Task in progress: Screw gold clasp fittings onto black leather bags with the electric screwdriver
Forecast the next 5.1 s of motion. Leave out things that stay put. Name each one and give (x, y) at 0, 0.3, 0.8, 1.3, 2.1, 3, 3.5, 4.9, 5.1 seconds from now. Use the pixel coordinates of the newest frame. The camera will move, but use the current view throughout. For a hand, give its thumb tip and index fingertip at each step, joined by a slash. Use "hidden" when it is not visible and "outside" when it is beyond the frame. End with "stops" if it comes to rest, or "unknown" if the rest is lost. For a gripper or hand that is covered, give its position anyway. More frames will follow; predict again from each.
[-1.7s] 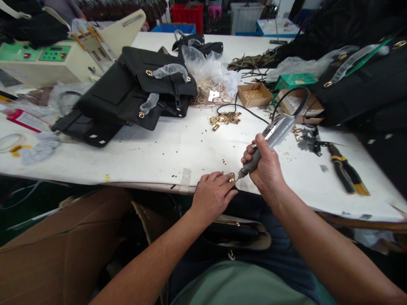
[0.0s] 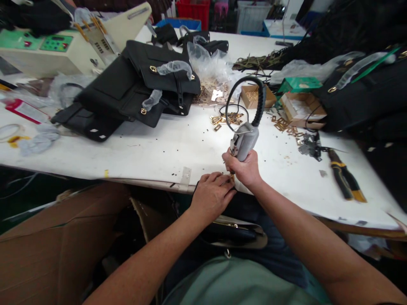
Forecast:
grey electric screwdriver: (242, 146) (250, 140) outside (359, 116) (347, 122) (273, 151) (273, 152) (264, 151) (257, 154)
black leather bag: (232, 225) (233, 225) (238, 216) (240, 212) (240, 216) (234, 224) stops
right hand: (222, 153)/(230, 163) (235, 145)/(234, 157) (370, 123)/(360, 133) (343, 107)/(340, 117) (332, 112)/(322, 123) (261, 145)/(256, 154) (261, 146)/(256, 156) (241, 152)/(241, 160) (230, 161)/(235, 168)

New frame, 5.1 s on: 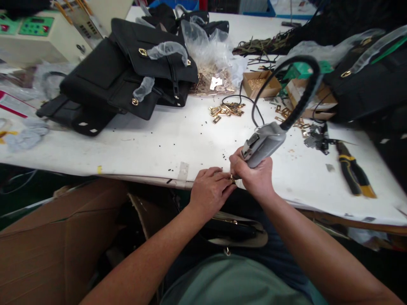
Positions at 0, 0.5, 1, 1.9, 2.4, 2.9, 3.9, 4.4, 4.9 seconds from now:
grey electric screwdriver: (259, 148) (243, 145) (230, 141) (246, 150) stops
black leather bag: (231, 222) (230, 222) (229, 210) (227, 215) (241, 219) (257, 236) outside outside outside
left hand: (235, 186)/(234, 182) (234, 187)/(235, 182) (235, 188)/(231, 179) (241, 199)/(237, 195) (264, 230)/(272, 227) (326, 304)/outside unknown
right hand: (230, 156)/(235, 164) (221, 159)/(230, 166) (236, 154)/(237, 149) (277, 175)/(270, 170) (284, 237)/(272, 210) (327, 298)/(295, 243) unknown

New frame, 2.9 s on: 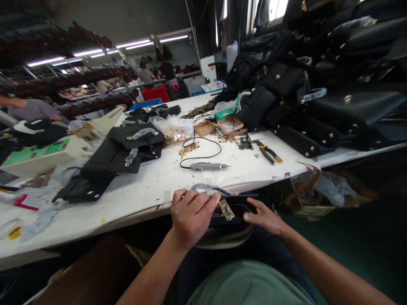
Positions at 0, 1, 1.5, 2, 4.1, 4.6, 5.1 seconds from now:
black leather bag: (224, 219) (308, 122) (346, 102) (346, 102) hidden hidden hidden
black leather bag: (137, 136) (137, 136) (137, 136) (137, 136) hidden (201, 218) (212, 217)
right hand: (243, 217)/(235, 204) outside/(379, 123) (253, 137)/(252, 132) (222, 167)/(220, 169) unknown

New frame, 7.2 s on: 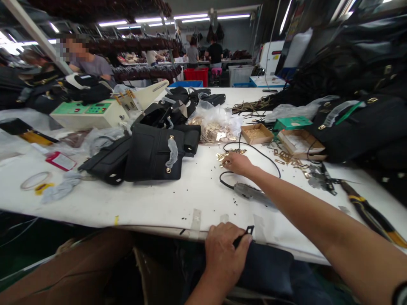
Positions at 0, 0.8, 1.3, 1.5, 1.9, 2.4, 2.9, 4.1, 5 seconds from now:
black leather bag: (261, 273) (261, 296) (273, 303) (272, 301) (270, 299) (268, 299) (268, 298) outside (275, 302)
gold clasp fitting: hidden (261, 218) (269, 226) (269, 225) (268, 225) (267, 224) (270, 224) (269, 236) (262, 226)
left hand: (247, 234)/(247, 238) (257, 228)/(258, 225) (264, 228)/(263, 228) (263, 227)/(262, 227) (263, 228)/(262, 227) (263, 229)/(263, 224) (267, 228)/(267, 228) (266, 251)/(263, 247) (265, 245)/(265, 237)
right hand: (226, 165)/(224, 164) (262, 210)/(262, 216) (274, 223)/(266, 225) (276, 229)/(264, 224) (273, 229)/(264, 227) (271, 229)/(263, 223) (274, 230)/(264, 224) (274, 237)/(267, 235) (268, 223)/(261, 220)

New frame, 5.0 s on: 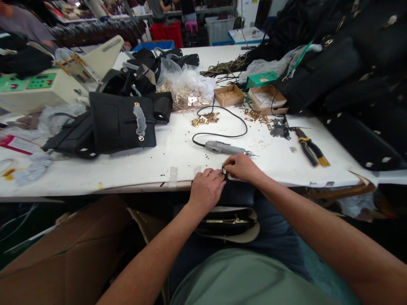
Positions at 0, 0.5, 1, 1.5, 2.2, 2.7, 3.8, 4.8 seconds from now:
black leather bag: (229, 213) (227, 212) (226, 209) (226, 212) (225, 209) (224, 208) (231, 194) (233, 192)
left hand: (224, 182)/(225, 178) (224, 182)/(225, 177) (225, 180)/(225, 178) (225, 181)/(225, 179) (225, 181)/(223, 179) (224, 181)/(224, 179) (221, 176)/(225, 174) (222, 174)/(226, 173)
right hand: (229, 168)/(224, 167) (228, 174)/(225, 167) (229, 174)/(225, 167) (227, 174)/(225, 166) (229, 172)/(224, 167) (228, 171)/(226, 168) (271, 127)/(269, 126) (269, 129)/(269, 125)

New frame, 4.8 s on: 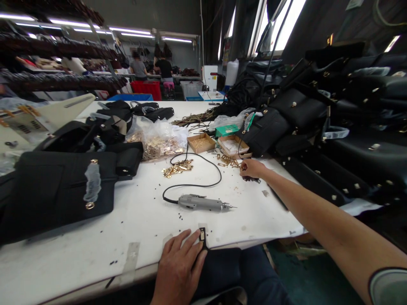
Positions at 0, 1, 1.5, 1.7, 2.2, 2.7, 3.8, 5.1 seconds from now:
black leather bag: (216, 278) outside outside outside outside outside (204, 303) outside
left hand: (201, 248)/(206, 244) (204, 260)/(206, 248) (205, 260)/(205, 247) (205, 260)/(206, 246) (206, 259)/(205, 248) (206, 259)/(205, 247) (205, 257)/(206, 240) (203, 257)/(207, 237)
right hand: (242, 175)/(242, 170) (205, 232)/(207, 233) (206, 247)/(203, 248) (206, 236)/(201, 228) (206, 229)/(208, 233) (206, 231)/(206, 235) (209, 242)/(204, 232) (210, 242)/(202, 235)

